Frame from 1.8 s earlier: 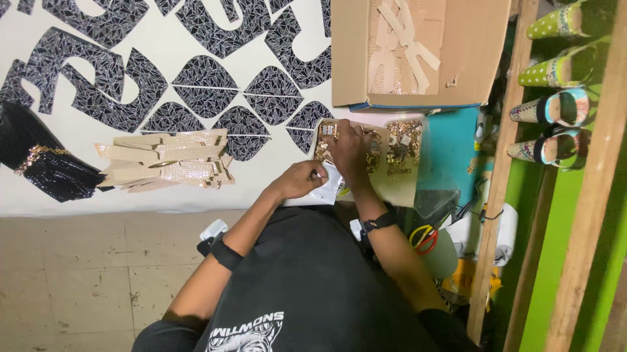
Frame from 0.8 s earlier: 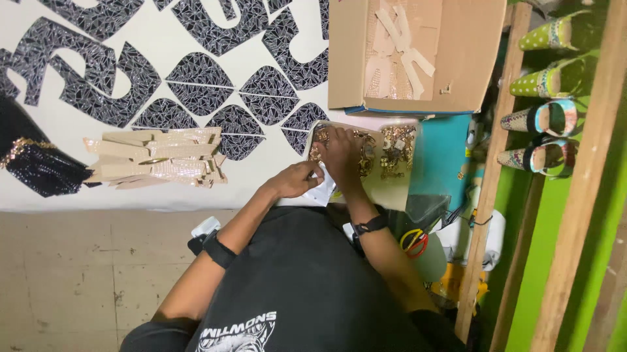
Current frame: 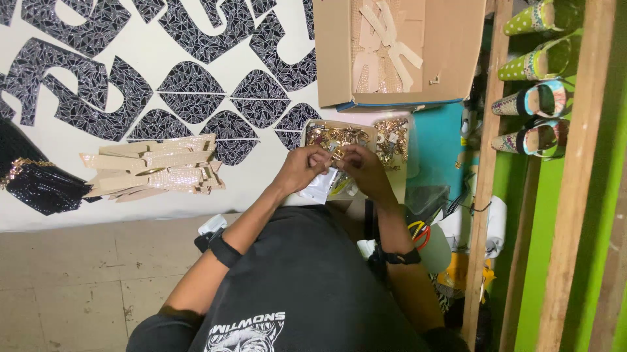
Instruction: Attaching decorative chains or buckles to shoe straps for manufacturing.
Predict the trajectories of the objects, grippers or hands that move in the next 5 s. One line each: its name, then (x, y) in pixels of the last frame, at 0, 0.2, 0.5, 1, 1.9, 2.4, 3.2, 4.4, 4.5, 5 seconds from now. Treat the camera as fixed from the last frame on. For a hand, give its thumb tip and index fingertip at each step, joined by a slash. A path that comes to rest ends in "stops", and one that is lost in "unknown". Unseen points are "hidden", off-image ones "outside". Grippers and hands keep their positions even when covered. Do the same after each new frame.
left hand: (328, 163)/(328, 159) (328, 161)/(326, 161) (329, 166)/(328, 162) (331, 169)/(331, 156) (318, 179)/(316, 178) (319, 176)/(312, 170) (319, 185)/(309, 182) (320, 183)/(312, 177) stops
right hand: (339, 164)/(340, 154) (342, 167)/(344, 152) (354, 162)/(354, 150) (347, 169)/(348, 166) (312, 149)/(323, 129) (339, 146)/(341, 140) (323, 144)/(321, 137) (333, 147)/(333, 144) (321, 148)/(321, 141) (306, 148)/(309, 141)

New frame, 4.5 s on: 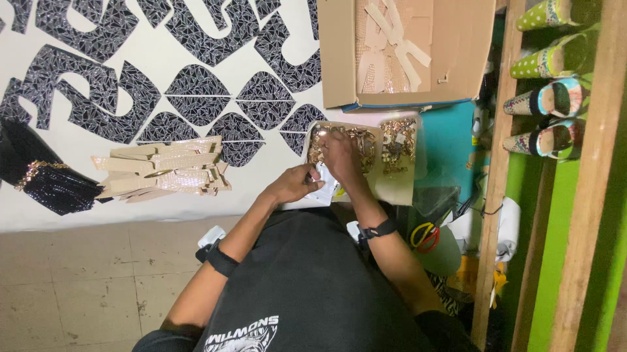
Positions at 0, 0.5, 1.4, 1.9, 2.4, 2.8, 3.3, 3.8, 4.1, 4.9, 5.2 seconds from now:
left hand: (322, 185)/(314, 179) (320, 184)/(311, 178) (345, 170)/(345, 157) (329, 183)/(322, 173) (328, 180)/(316, 162) (326, 180)/(318, 165) (325, 167)/(329, 155) (326, 179)/(318, 165) (324, 178)/(315, 163) (324, 179)/(316, 162) (327, 166)/(330, 151)
right hand: (324, 149)/(324, 142) (308, 150)/(312, 142) (352, 165)/(349, 158) (328, 141)/(325, 124) (339, 159)/(333, 152) (324, 142)/(323, 139) (339, 168)/(341, 169) (337, 148)/(330, 140) (331, 161)/(329, 152) (328, 146)/(330, 142) (345, 155)/(345, 155)

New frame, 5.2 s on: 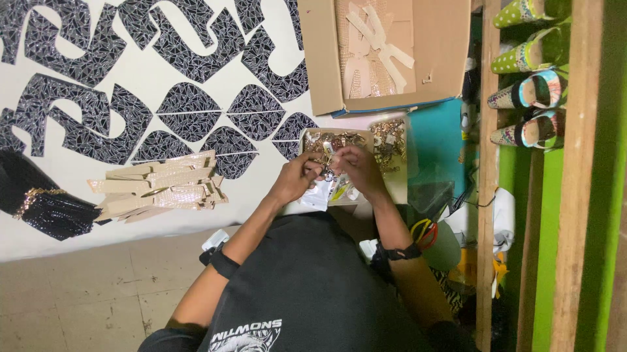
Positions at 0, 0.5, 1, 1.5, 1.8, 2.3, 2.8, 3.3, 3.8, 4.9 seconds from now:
white plastic packet: (315, 195) (317, 195) (318, 195) (320, 196) (317, 194) (317, 193) (316, 193) (319, 196) (321, 196) (336, 196)
left hand: (318, 171)/(320, 156) (318, 184)/(311, 176) (319, 186)/(314, 175) (321, 185)/(316, 173) (318, 185)/(312, 171) (319, 184)/(313, 170) (318, 185)/(313, 166) (320, 187)/(319, 168) (321, 188)/(317, 167) (338, 169)/(334, 160)
right hand: (335, 159)/(335, 159) (341, 161)/(340, 151) (341, 174)/(344, 170) (346, 161)/(344, 147) (348, 158)/(339, 141) (334, 157)/(324, 147) (352, 159)/(349, 149) (348, 162)/(350, 148) (346, 164)/(339, 154) (353, 158)/(351, 153)

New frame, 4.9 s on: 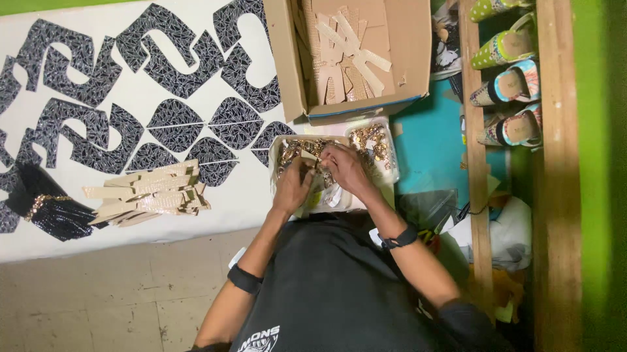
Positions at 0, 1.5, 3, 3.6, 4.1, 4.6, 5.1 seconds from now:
white plastic packet: (310, 198) (310, 174) (310, 180) (294, 195) (297, 201) (296, 207) (296, 207)
clear packet with yellow label: hidden (300, 186) (309, 151) (299, 151) (291, 168) (291, 162) (291, 162)
left hand: (312, 172)/(309, 163) (295, 171)/(294, 167) (294, 169)/(291, 162) (282, 169)/(281, 162) (298, 186)/(300, 180) (310, 176)/(314, 173) (305, 172)/(306, 171)
right hand: (325, 160)/(324, 156) (321, 176)/(322, 156) (341, 159)/(333, 150) (320, 165)/(313, 158) (325, 191)/(319, 175) (332, 180)/(330, 168) (338, 167)/(336, 157)

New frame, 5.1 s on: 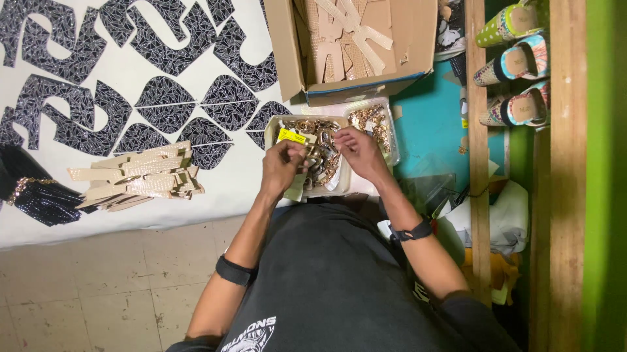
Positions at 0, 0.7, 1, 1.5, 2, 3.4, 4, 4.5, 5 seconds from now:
left hand: (304, 152)/(305, 152) (294, 158)/(294, 151) (307, 158)/(307, 140) (316, 156)/(314, 151) (315, 159)/(313, 154) (325, 164)/(323, 152) (319, 151)/(311, 138) (316, 153)/(311, 154) (313, 152)/(318, 156)
right hand: (337, 148)/(335, 138) (334, 149)/(333, 146) (331, 151)/(331, 152) (338, 143)/(331, 142) (329, 149)/(325, 151) (347, 153)/(337, 144) (341, 156)/(337, 136) (334, 153)/(331, 147) (332, 156)/(328, 139)

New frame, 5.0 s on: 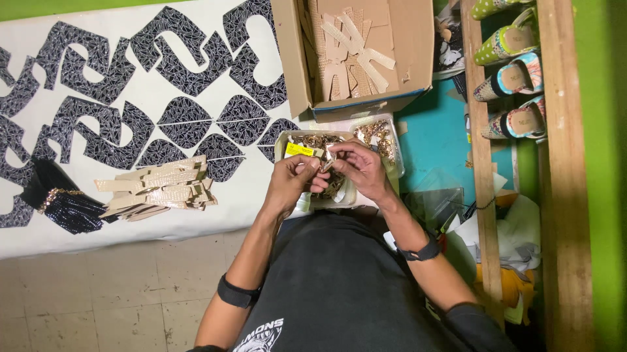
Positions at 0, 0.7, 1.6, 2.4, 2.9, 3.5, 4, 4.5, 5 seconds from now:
left hand: (316, 162)/(322, 166) (323, 166)/(325, 154) (318, 164)/(317, 158) (317, 166)/(316, 159) (309, 168)/(307, 172) (315, 181)/(313, 177) (316, 184)/(314, 179) (313, 183)/(315, 180) (317, 175)/(317, 171)
right hand: (335, 165)/(330, 148) (330, 172)/(332, 150) (334, 164)/(331, 155) (342, 164)/(337, 153) (340, 174)/(338, 169) (341, 182)/(333, 172) (331, 195)/(325, 188) (333, 192)/(327, 184) (336, 178)/(338, 170)

